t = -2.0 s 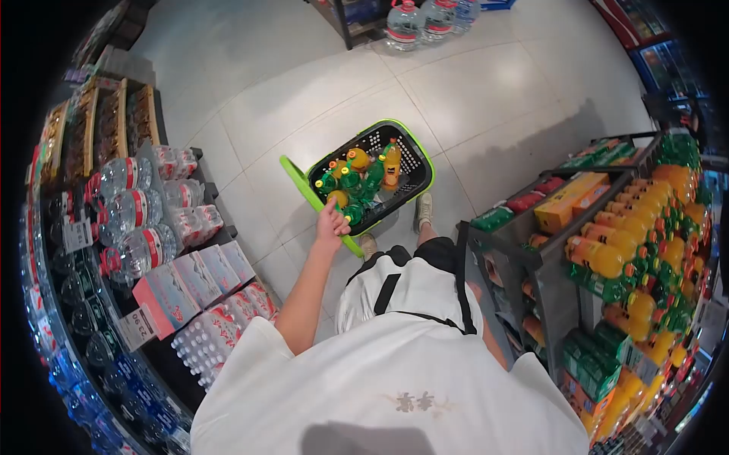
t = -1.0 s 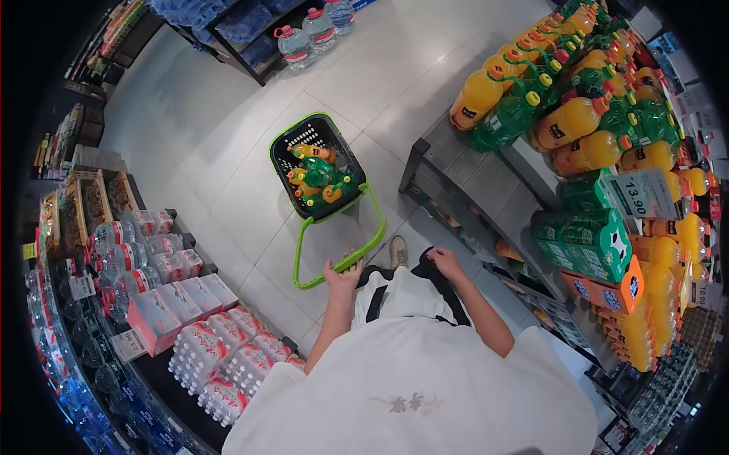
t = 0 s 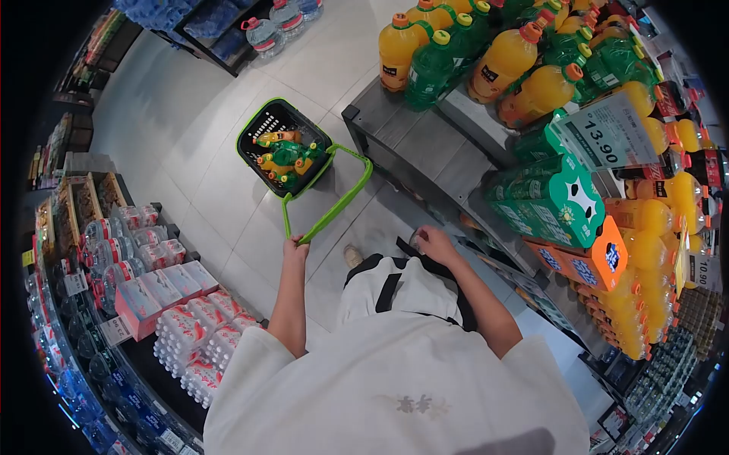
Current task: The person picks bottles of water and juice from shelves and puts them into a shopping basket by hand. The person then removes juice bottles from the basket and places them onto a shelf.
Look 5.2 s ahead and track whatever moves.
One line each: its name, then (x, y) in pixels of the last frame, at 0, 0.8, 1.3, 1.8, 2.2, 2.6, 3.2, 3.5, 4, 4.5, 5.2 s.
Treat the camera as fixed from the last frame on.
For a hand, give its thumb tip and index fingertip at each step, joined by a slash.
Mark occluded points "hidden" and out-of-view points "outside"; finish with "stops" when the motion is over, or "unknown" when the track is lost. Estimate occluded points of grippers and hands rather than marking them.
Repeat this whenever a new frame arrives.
black shopping basket with green handle: (285, 149) (282, 127) (299, 103) (315, 94) (312, 101) (325, 120) (392, 147) (392, 147) (392, 147) (392, 147) (314, 115)
orange juice and green soda twin pack: (306, 159) (306, 159) (340, 173) (342, 178) (325, 161) (306, 131) (481, 141) (523, 162) (505, 171) (493, 173) (498, 174)
left hand: (294, 236)/(292, 235) (294, 226)/(292, 240) (342, 177)/(336, 180) (348, 183)/(347, 186) (323, 163)/(316, 170) (298, 125)/(291, 129) (485, 116)/(481, 124) (538, 147)/(535, 158) (546, 165)/(540, 170) (493, 151)/(497, 146) (316, 214)/(306, 206)
right hand: (419, 239)/(419, 235) (373, 157)/(370, 146) (380, 159)/(382, 154) (382, 160)/(381, 154) (383, 162)/(381, 153) (376, 189)/(375, 174) (446, 202)/(454, 183) (461, 212)/(468, 208) (459, 202)/(464, 198) (457, 202)/(463, 197) (378, 161)/(383, 158)

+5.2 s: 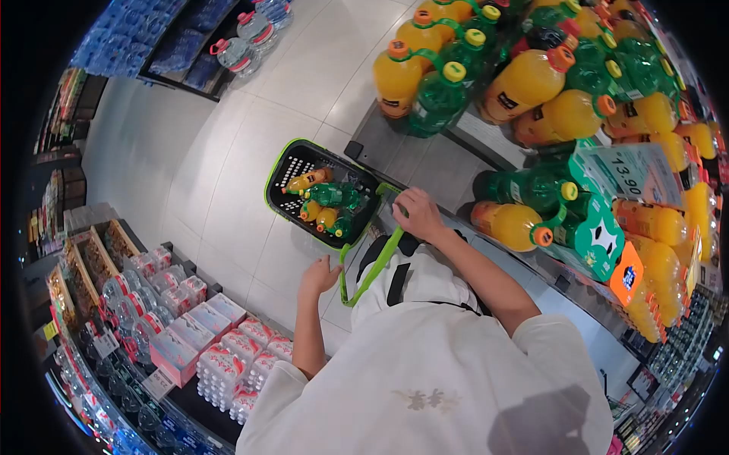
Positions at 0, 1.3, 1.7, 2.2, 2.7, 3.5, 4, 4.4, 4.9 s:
black shopping basket with green handle: (323, 195) (303, 156) (305, 167) (321, 191) (347, 223) (324, 189) (327, 191) stops
orange juice and green soda twin pack: (319, 204) (317, 196) (309, 195) (294, 212) (480, 211) (540, 205) (509, 193) (480, 177) (483, 181)
left hand: (341, 265)/(327, 254) (318, 203)/(315, 206) (308, 206)/(299, 207) (239, 197)/(248, 222) (419, 150)/(415, 192) (516, 151)/(513, 185) (489, 224)/(487, 194) (463, 221)/(465, 204) (465, 227)/(464, 187)
right hand: (397, 210)/(401, 206) (391, 206)/(395, 192) (384, 200)/(391, 190) (354, 251)/(360, 245) (395, 253)/(397, 230) (411, 251)/(412, 237) (419, 234)/(419, 226) (419, 247)/(420, 239) (410, 243)/(411, 235)

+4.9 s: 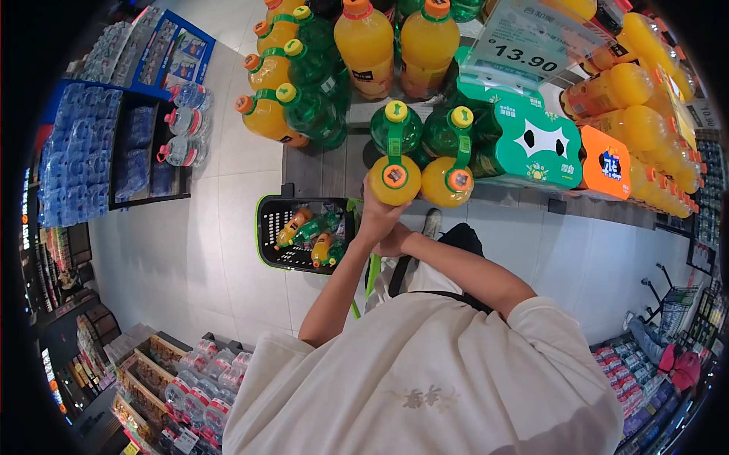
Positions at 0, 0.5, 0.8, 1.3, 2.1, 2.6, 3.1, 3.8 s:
orange juice and green soda twin pack: (449, 159) (449, 159) (449, 159) (449, 159) (442, 158) (464, 157) stops
left hand: (406, 207)/(383, 172) (400, 208)/(382, 154) (395, 209)/(376, 148) (405, 213)/(381, 173) (405, 204)/(393, 186) (392, 205)/(369, 177) (292, 283)/(284, 278) (328, 268)/(326, 260)
right hand: (369, 247)/(371, 238) (377, 245)/(377, 230) (374, 249)/(372, 233) (411, 253)/(401, 231) (435, 207)/(440, 200) (411, 242)/(411, 234) (297, 214)/(287, 203) (307, 219)/(288, 187)

